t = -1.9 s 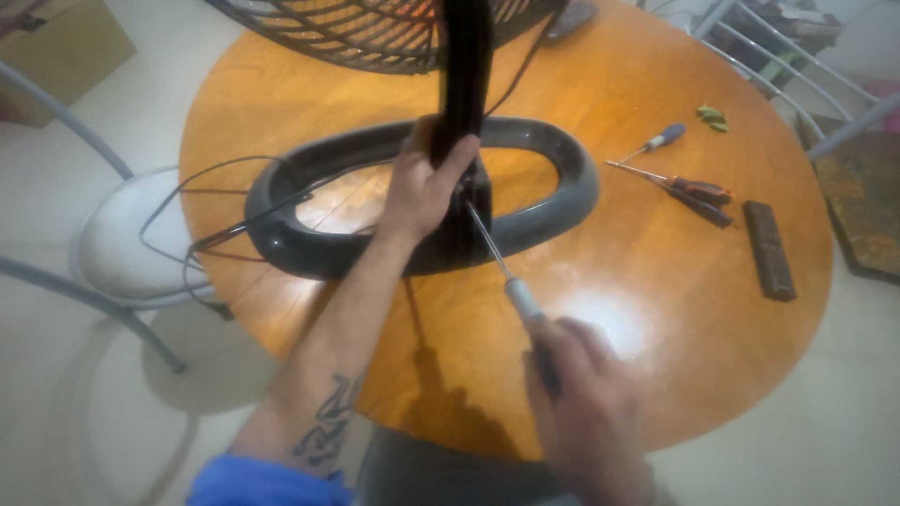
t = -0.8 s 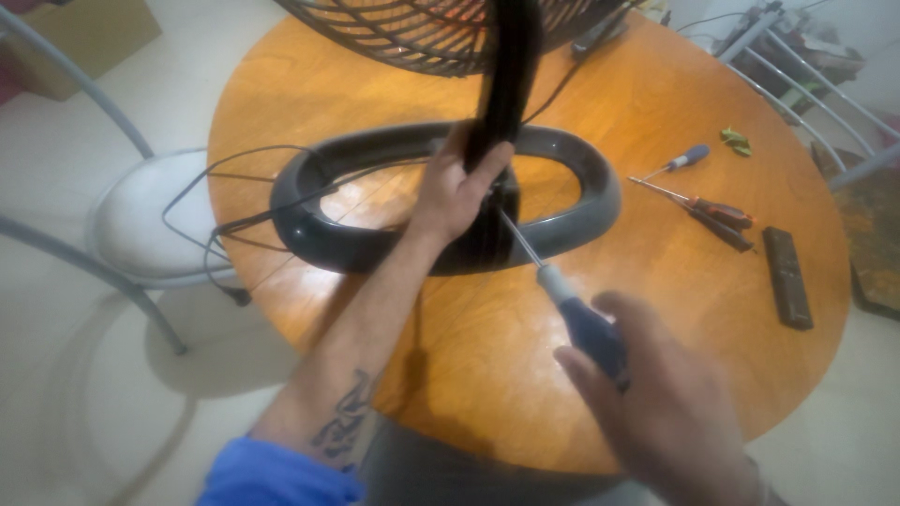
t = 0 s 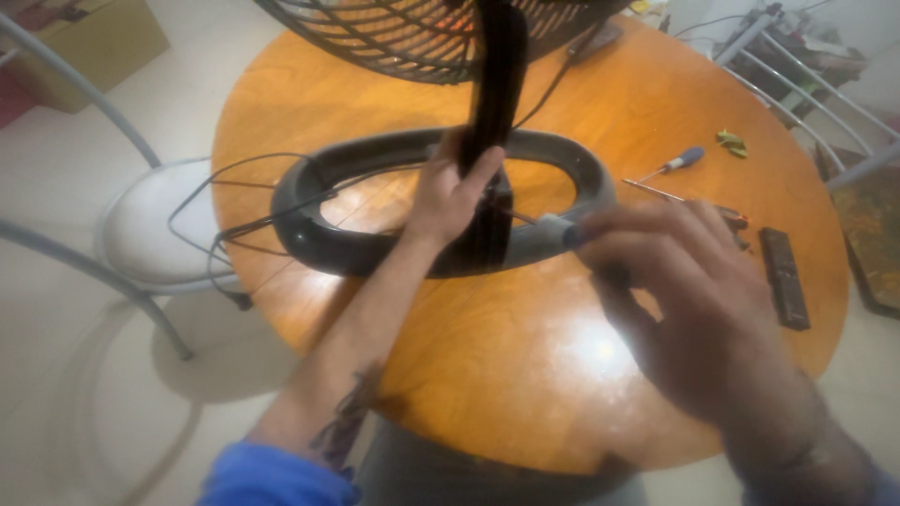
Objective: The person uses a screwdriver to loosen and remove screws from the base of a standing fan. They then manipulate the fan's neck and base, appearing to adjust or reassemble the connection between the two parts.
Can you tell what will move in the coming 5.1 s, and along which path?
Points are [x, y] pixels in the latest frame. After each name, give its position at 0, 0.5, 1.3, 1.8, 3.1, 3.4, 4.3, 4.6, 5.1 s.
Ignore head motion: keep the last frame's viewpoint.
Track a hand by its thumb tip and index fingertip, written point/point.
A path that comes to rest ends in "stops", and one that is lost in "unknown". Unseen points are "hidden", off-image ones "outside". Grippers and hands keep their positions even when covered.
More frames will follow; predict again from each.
large blue and gray screwdriver: [560, 232] [560, 239] [567, 244] [562, 225] [585, 246] [573, 280] [577, 285] stops
right hand: [589, 265]/[591, 251] [556, 278]/[568, 255] [614, 295]/[602, 297] [594, 240]/[585, 232] [624, 276]/[651, 247] [607, 324]/[636, 293] [600, 335]/[634, 310] [608, 341]/[638, 317] [591, 344]/[625, 314]

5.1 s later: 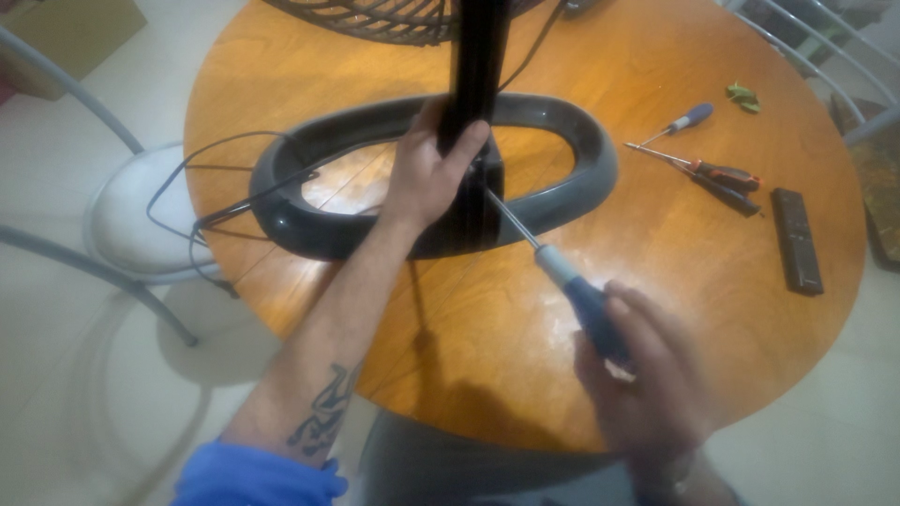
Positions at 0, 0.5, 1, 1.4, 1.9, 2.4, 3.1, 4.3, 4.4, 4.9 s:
large blue and gray screwdriver: [558, 268] [530, 291] [524, 298] [540, 287] [541, 285] [532, 283] [527, 278] [497, 279] [500, 274] [505, 280]
left hand: [483, 131]/[472, 114] [486, 131]/[470, 110] [484, 126]/[469, 111] [500, 115]/[471, 103] [498, 104]/[473, 100] [489, 111]/[470, 93] [476, 126]/[469, 109] [483, 225]/[500, 244] [482, 222]/[504, 242] [483, 213]/[501, 237]
right hand: [579, 325]/[614, 294] [535, 351]/[546, 334] [532, 337]/[549, 302] [534, 336]/[576, 301] [551, 336]/[548, 315] [535, 343]/[559, 316] [532, 335]/[545, 314] [501, 335]/[520, 298] [492, 336]/[523, 297] [495, 340]/[528, 298]

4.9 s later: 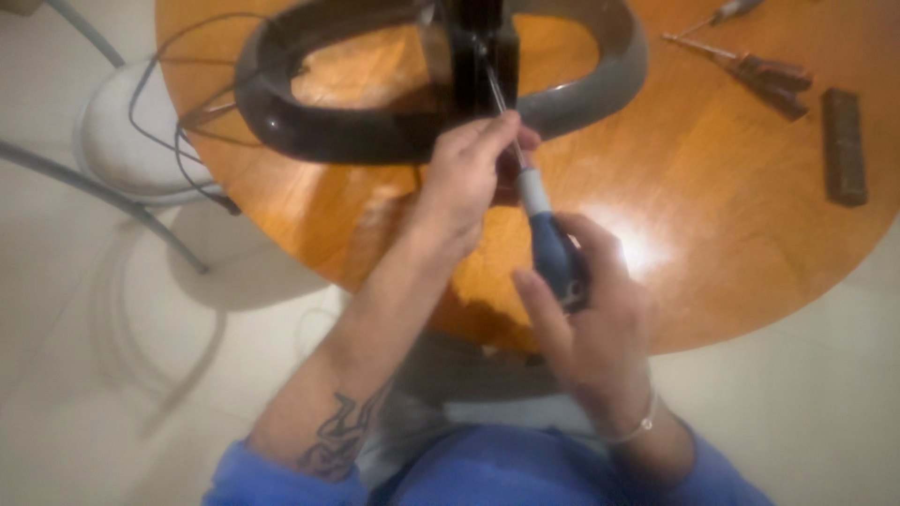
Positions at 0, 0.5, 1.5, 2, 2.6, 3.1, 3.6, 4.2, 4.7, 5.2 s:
large blue and gray screwdriver: [534, 195] [545, 201] [581, 210] [618, 210] [629, 212] [629, 215] [655, 247] [695, 262] [706, 242] [650, 208]
small metal screw: hidden hidden hidden hidden hidden hidden [531, 97] [570, 197] [576, 215] [575, 213]
left hand: [508, 113]/[529, 144] [506, 118]/[519, 144] [507, 84]/[494, 51] [487, 59]/[488, 47] [493, 60]/[485, 48] [493, 71]/[483, 70] [529, 101]/[526, 93] [564, 208]/[565, 197] [574, 225]/[575, 218] [563, 220]/[569, 214]
right hand: [521, 267]/[560, 218] [529, 277]/[544, 219] [564, 281]/[581, 221] [583, 294]/[597, 235] [589, 294]/[604, 236] [591, 294]/[606, 235] [637, 327]/[646, 270] [701, 321]/[695, 276] [626, 256]/[630, 225] [586, 229]/[586, 209]

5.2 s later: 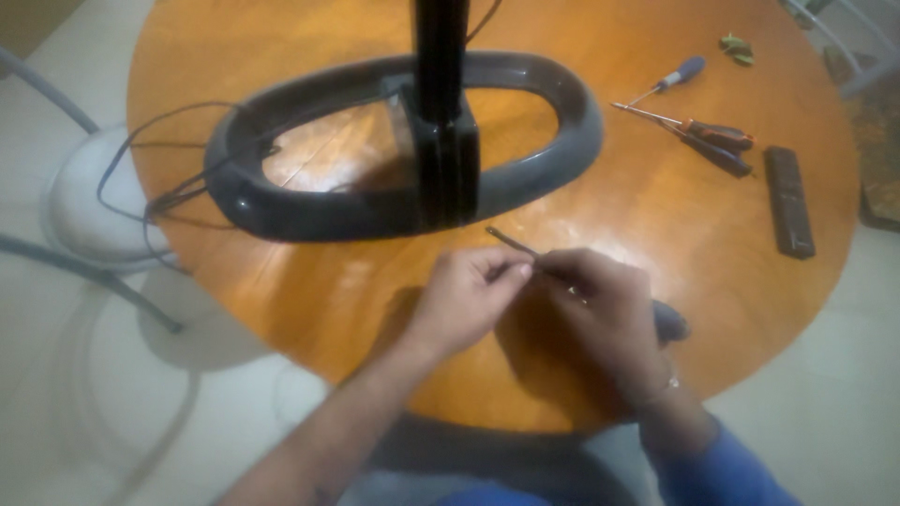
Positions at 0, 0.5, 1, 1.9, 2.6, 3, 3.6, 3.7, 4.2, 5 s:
black standing fan: [440, 72] [440, 72] [440, 72] [440, 72] [456, 40] [439, 42] [437, 41] [436, 43] [437, 44] [435, 52]
small metal screw: [534, 266] [531, 276] [534, 276] hidden [591, 225] stops
left hand: [525, 271]/[531, 264] [527, 267]/[524, 264] [517, 259]/[522, 268] [480, 237]/[469, 233] [476, 168]/[433, 67] [475, 165]/[402, 71] [478, 167]/[410, 77] [481, 168]/[410, 75] [476, 164]/[414, 80] [483, 168]/[416, 76]
right hand: [546, 279]/[545, 260] [543, 288]/[543, 272] [549, 288]/[550, 278] [633, 245]/[645, 241] [461, 25]/outside [394, 10]/outside [413, 12]/[418, 6] [414, 12]/outside [415, 12]/[420, 13] [406, 26]/outside

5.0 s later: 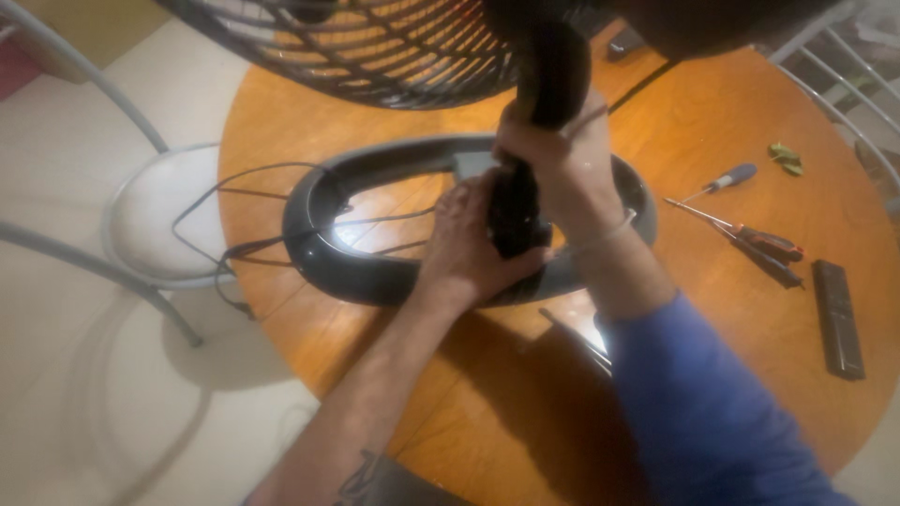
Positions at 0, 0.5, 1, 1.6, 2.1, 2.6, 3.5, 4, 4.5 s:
black standing fan: [527, 157] [529, 153] [521, 155] [526, 153] [517, 143] [529, 136] [520, 145] [521, 145] [521, 157]
left hand: [546, 254]/[495, 165] [536, 252]/[484, 163] [539, 252]/[492, 164] [539, 253]/[490, 162] [528, 221]/[482, 145] [555, 83]/[530, 58] [445, 119]/[427, 94] [455, 87]/[469, 85] [451, 92]/[423, 50]
right hand: [505, 133]/[513, 101] [515, 120]/[526, 105] [500, 121]/[515, 72] [513, 122]/[529, 93] [491, 121]/[508, 104] [522, 169]/[529, 121] [581, 149]/[570, 145] [606, 208]/[597, 201] [476, 261]/[529, 170]

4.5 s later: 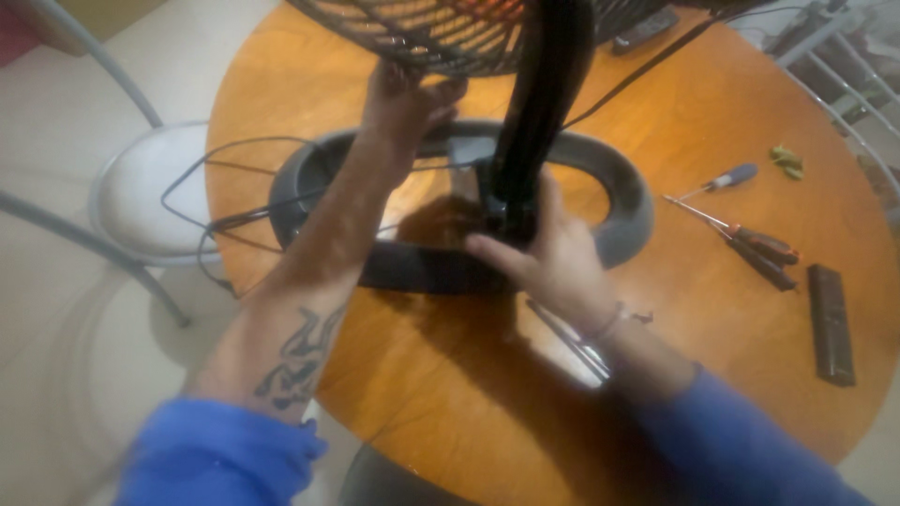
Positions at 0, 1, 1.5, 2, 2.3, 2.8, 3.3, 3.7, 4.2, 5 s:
black standing fan: [525, 146] [573, 130] [593, 125] [594, 143] [589, 148] [593, 147] [621, 138] [616, 128] [609, 119] [605, 113]
small black screwdriver: [761, 264] [761, 264] [761, 264] [761, 264] [761, 264] [761, 264] [761, 264] [767, 243] [734, 264] [741, 286]
small blue and gray screwdriver: [721, 181] [721, 181] [721, 181] [721, 181] [721, 181] [721, 181] [721, 181] [721, 181] [721, 181] [734, 164]
left hand: [459, 81]/[434, 40] [456, 127]/[459, 99] [489, 166]/[471, 113] [453, 116]/[457, 98] [451, 85]/[466, 80] [487, 82]/[512, 117] [485, 70]/[524, 92] [474, 76]/[506, 93] [476, 77]/[497, 88] [470, 77]/[490, 85]
right hand: [475, 245]/[532, 158] [556, 221]/[558, 144] [593, 204]/[571, 139] [650, 228]/[660, 168] [737, 276]/[746, 247] [749, 299]/[758, 284] [805, 264]/[818, 260] [766, 249]/[769, 239] [738, 278]/[752, 273] [753, 182]/[755, 172]

